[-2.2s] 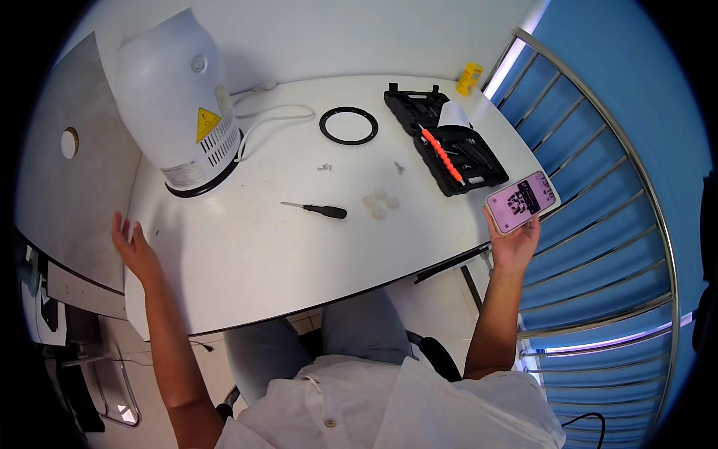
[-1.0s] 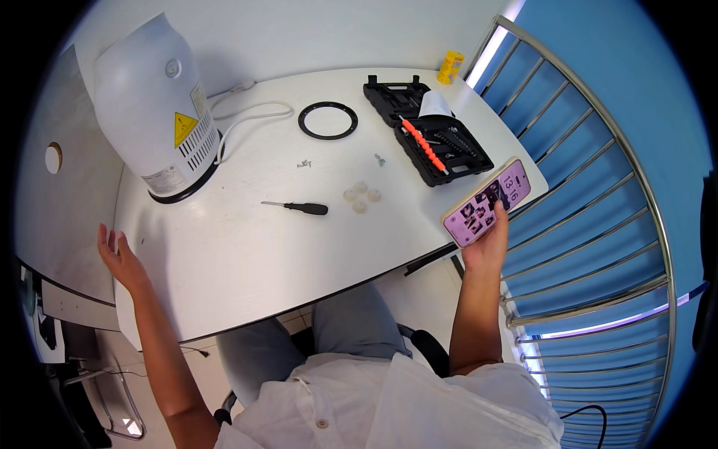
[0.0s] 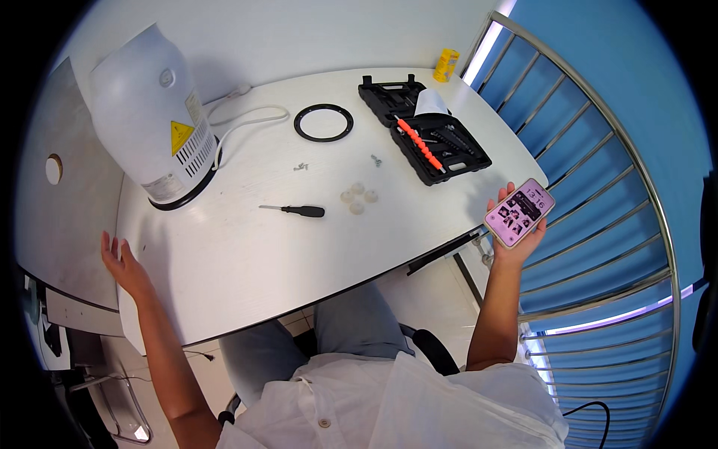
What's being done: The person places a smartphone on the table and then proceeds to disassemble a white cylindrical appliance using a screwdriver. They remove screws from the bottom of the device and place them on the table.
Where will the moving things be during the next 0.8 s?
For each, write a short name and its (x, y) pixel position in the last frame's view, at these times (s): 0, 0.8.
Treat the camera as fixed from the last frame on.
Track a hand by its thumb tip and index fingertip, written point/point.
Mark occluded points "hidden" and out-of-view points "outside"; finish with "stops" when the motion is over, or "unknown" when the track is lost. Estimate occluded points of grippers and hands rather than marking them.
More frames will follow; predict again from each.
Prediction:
smartphone in a patterned case: (519, 212) (518, 152)
right hand: (543, 216)/(527, 187) (506, 160)/(525, 147)

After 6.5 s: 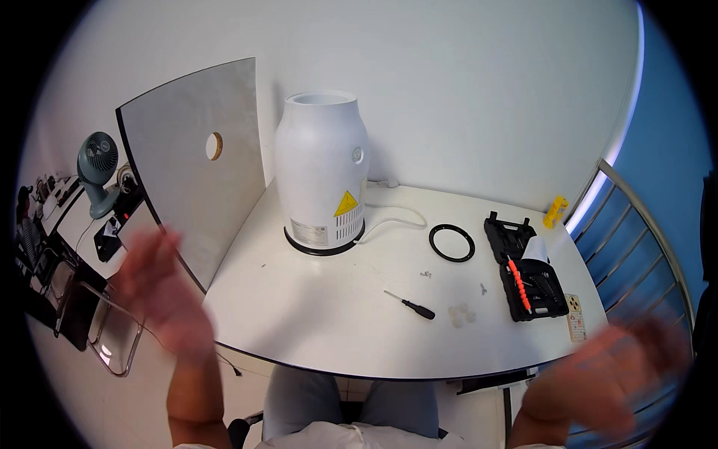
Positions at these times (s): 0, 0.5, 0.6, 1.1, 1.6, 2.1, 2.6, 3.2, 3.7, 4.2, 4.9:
white cylindrical appliance with black base: (322, 174) (322, 174) (322, 174) (311, 176) (321, 172) (330, 181) (332, 199) (331, 229) (317, 232) (331, 235) (328, 234)
black-handled screwdriver: (413, 306) (413, 306) (413, 306) (413, 306) (413, 306) (413, 306) (413, 306) (413, 306) (413, 306) (399, 303) (419, 246)
left hand: (166, 341)/(126, 247) (285, 232)/(258, 205) (290, 229)/(264, 204) (298, 227)/(266, 196) (310, 213)/(277, 199) (309, 208)/(288, 208) (314, 208)/(291, 214) (297, 213)/(288, 221) (263, 230)/(256, 223) (281, 258)/(276, 211) (251, 217)/(255, 187)
right hand: (625, 437)/(671, 343) (363, 269)/(373, 242) (360, 266)/(373, 235) (332, 252)/(358, 212) (350, 230)/(373, 202) (365, 223)/(385, 206) (368, 206)/(380, 209) (362, 206)/(368, 215) (401, 274)/(405, 256) (406, 311)/(408, 307) (416, 251)/(411, 247)

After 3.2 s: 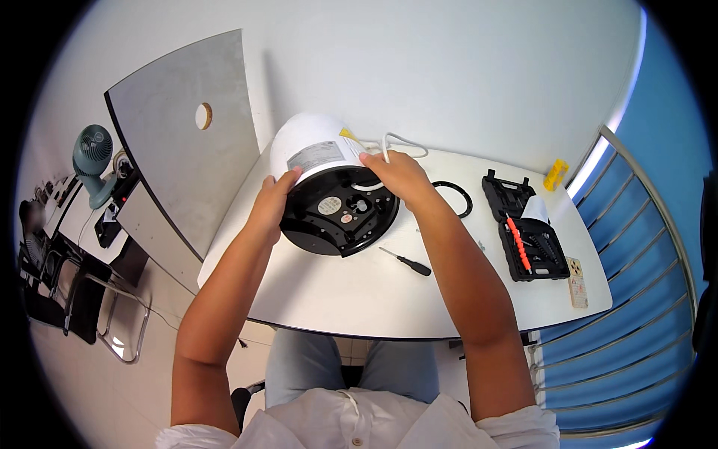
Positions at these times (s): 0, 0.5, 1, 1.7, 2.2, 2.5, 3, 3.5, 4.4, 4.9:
white cylindrical appliance with black base: (331, 182) (319, 186) (330, 186) (329, 187) (324, 186) (326, 189) (320, 196) (324, 196) stops
black-handled screwdriver: (407, 262) (407, 262) (403, 259) (422, 199) (405, 210) (413, 206) (405, 197) (382, 256) stops
left hand: (296, 167)/(290, 178) (263, 186)/(259, 182) (279, 210)/(275, 166) (250, 172)/(254, 145) (261, 179)/(270, 147) (285, 188)/(283, 156) (306, 149)/(311, 114) (345, 144)/(332, 146) (350, 138)/(333, 147) (349, 137)/(334, 145)
right hand: (363, 157)/(371, 168) (404, 228)/(409, 209) (412, 268)/(413, 264) (420, 204)/(416, 201) (405, 215)/(398, 211) (416, 209)/(406, 204) (409, 200)/(399, 199) (387, 266)/(386, 259) stops

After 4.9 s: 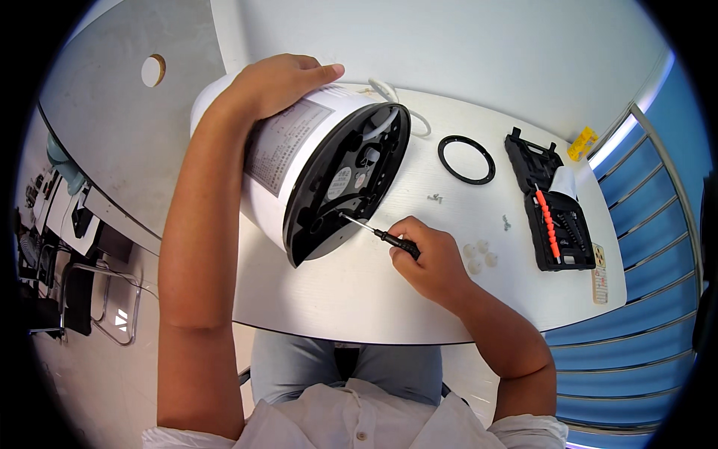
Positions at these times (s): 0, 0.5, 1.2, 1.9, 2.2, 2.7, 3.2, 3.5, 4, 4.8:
black-handled screwdriver: (386, 237) (385, 238) (369, 240) (379, 235) (378, 238) (383, 238) (381, 238) (383, 238) (381, 237) (378, 242)
left hand: (337, 71)/(317, 85) (339, 69)/(317, 87) (324, 75)/(305, 85) (331, 73)/(313, 83) (336, 72)/(315, 85) (336, 74)/(317, 87) (332, 76)/(312, 87) (332, 76)/(311, 88) (336, 76)/(315, 87) (328, 84)/(309, 89)
right hand: (395, 252)/(394, 240) (395, 254)/(394, 241) (376, 246)/(380, 249) (384, 245)/(392, 245) (387, 249)/(385, 252) (387, 249)/(386, 245) (389, 247)/(393, 241) (392, 244)/(393, 249) (385, 248)/(393, 245) (384, 250)/(391, 250)

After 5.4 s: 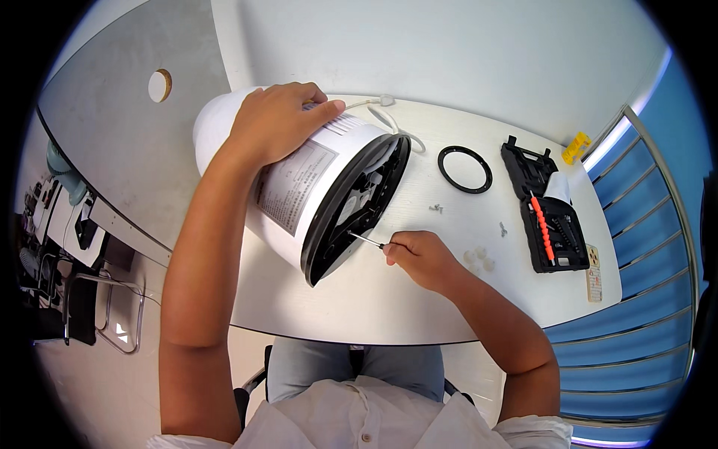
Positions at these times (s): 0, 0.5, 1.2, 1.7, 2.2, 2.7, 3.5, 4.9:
white cylindrical appliance with black base: (304, 180) (304, 179) (304, 177) (303, 177) (306, 175) (311, 174) (300, 183) (281, 188)
black-handled screwdriver: (383, 246) (388, 243) (389, 239) (393, 240) (394, 237) (401, 233) (418, 226) (393, 237)
left hand: (338, 104)/(317, 108) (338, 105)/(317, 109) (339, 104)/(318, 107) (340, 103)/(320, 107) (342, 100)/(322, 104) (346, 99)/(324, 104) (352, 99)/(324, 121) (318, 103)/(295, 118)
right hand: (385, 251)/(393, 261) (384, 252)/(398, 251) (386, 248)/(400, 243) (402, 242)/(404, 246) (399, 245)/(403, 237) (411, 244)/(412, 233) (424, 234)/(425, 228) (407, 242)/(405, 240)

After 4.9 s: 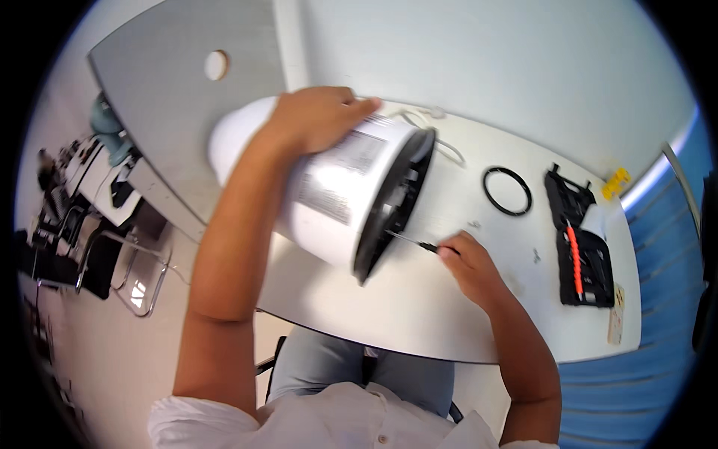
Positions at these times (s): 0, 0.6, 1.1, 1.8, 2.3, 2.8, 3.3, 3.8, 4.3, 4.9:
black-handled screwdriver: (429, 247) (441, 245) (445, 246) (450, 245) (437, 250) (426, 250) (430, 247) (404, 231) (402, 226) (474, 221)
right hand: (441, 254)/(439, 251) (450, 253)/(452, 244) (460, 244)/(453, 243) (456, 258)/(461, 251) (445, 263)/(448, 255) (434, 263)/(437, 249) (433, 261)/(436, 246) (391, 242)/(394, 237) (389, 237)/(391, 233) (475, 228)/(483, 226)

